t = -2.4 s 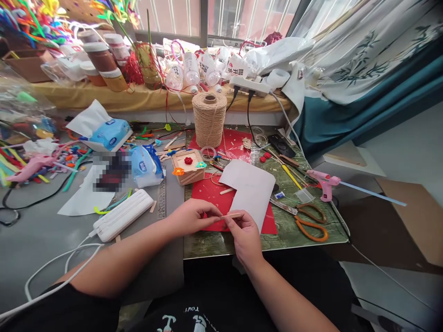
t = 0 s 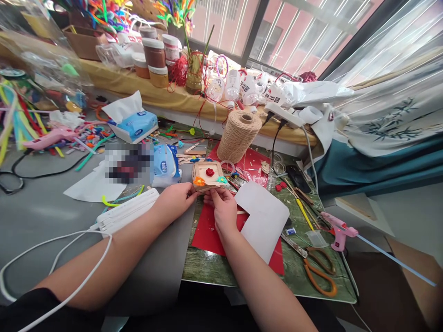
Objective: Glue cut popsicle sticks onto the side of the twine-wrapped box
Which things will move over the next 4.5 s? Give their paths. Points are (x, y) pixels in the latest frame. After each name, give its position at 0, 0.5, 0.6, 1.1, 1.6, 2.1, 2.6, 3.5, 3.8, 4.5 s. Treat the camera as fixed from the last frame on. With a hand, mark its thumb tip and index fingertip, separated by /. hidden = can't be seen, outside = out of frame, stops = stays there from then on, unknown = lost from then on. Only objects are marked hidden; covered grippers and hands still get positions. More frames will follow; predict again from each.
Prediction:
wooden popsicle stick: (209, 188) (211, 187) (211, 187) (210, 190) (211, 211) (219, 214) (214, 208) (216, 203) (214, 203) (218, 215)
orange-handled scissors: (311, 261) (311, 261) (311, 261) (311, 261) (311, 261) (311, 261) (311, 261) (314, 303) (241, 267) (224, 260)
left hand: (198, 193)/(193, 197) (198, 192)/(193, 196) (198, 193)/(193, 196) (199, 197)/(194, 198) (211, 214)/(204, 219) (217, 217)/(211, 226) (211, 212)/(203, 220) (213, 206)/(206, 215) (209, 207)/(205, 218) (213, 218)/(211, 229)
right hand: (213, 188)/(213, 191) (214, 186)/(213, 190) (215, 186)/(213, 190) (216, 188)/(216, 192) (213, 212)/(211, 214) (220, 215)/(217, 219) (259, 241)/(256, 227) (301, 323)/(303, 297) (225, 300)/(230, 257) (205, 273)/(212, 257)

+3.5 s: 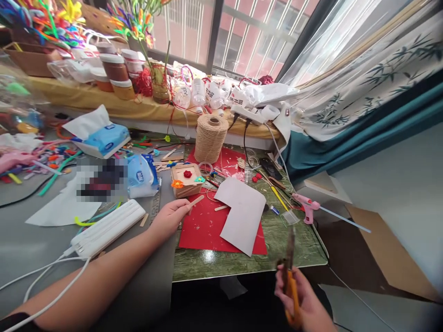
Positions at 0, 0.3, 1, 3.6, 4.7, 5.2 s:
wooden popsicle stick: (195, 202) (192, 202) (197, 213) (196, 213) (199, 213) (194, 215)
orange-handled scissors: (290, 272) (223, 256) (207, 253) (205, 250) hidden (205, 251)
left hand: (192, 206)/(187, 216) (187, 207)/(186, 218) (192, 215)/(192, 226) (190, 217)/(184, 226) (203, 215)/(195, 224) (197, 219)/(189, 228)
right hand: (280, 290)/(281, 269) (208, 285)/(213, 248) (189, 267)/(196, 252) (189, 252)/(196, 257) unknown

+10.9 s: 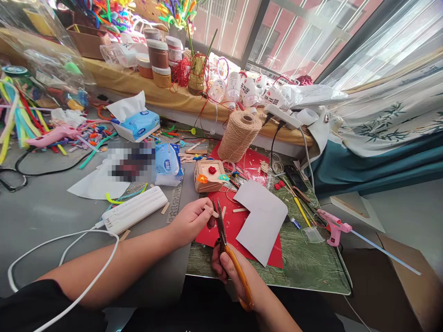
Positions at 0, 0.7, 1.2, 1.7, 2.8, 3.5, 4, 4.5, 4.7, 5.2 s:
wooden popsicle stick: (214, 213) (215, 214) (214, 214) (214, 212) (240, 234) (245, 231) (248, 229) (251, 223) (246, 225) hidden
orange-handled scissors: hidden (229, 251) (229, 251) (234, 248) (305, 254) stops
white notched sheet: (262, 217) (262, 217) (262, 217) (262, 217) (262, 217) (257, 218) (253, 217) stops
left hand: (215, 209)/(214, 218) (215, 208)/(214, 219) (214, 208)/(214, 219) (214, 207)/(215, 218) (242, 237)/(234, 236) (247, 263)/(255, 249) (242, 271)/(247, 245) (242, 270)/(245, 248) (241, 269)/(245, 247) (239, 267)/(246, 244)

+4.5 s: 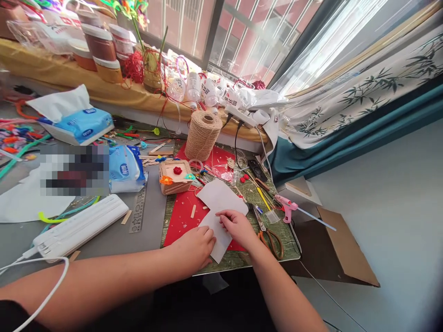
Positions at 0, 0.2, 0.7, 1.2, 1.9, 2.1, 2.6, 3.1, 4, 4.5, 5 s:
wooden popsicle stick: (218, 217) (215, 219) hidden hidden hidden hidden (230, 211) (222, 228) hidden hidden hidden
left hand: (212, 262)/(214, 241) (211, 261)/(214, 239) (210, 260)/(215, 237) (210, 261)/(214, 236) (210, 262)/(215, 237) (210, 262)/(215, 237) (211, 258)/(213, 239) (223, 230)/(219, 230) (207, 241)/(206, 237) (208, 240)/(209, 234) (207, 243)/(210, 233)
right hand: (221, 215)/(215, 216) (217, 219)/(213, 219) (225, 232)/(224, 236) (212, 218)/(212, 221) (221, 230)/(221, 233) (217, 220)/(217, 223) (230, 212)/(227, 211) (224, 226)/(224, 228) (218, 220)/(215, 221) (216, 222)/(215, 227) (221, 222)/(221, 227)

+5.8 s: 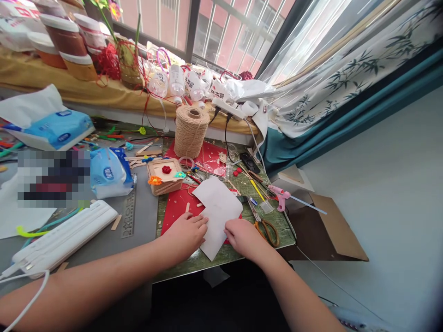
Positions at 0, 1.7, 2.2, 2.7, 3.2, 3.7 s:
left hand: (204, 239)/(205, 232) (204, 237)/(201, 239) (203, 239)/(198, 242) unknown
right hand: (224, 228)/(227, 235) (210, 224)/(212, 231) (213, 222)/(215, 228) (216, 229)/(217, 238) (218, 225)/(215, 233) (217, 227)/(214, 225)

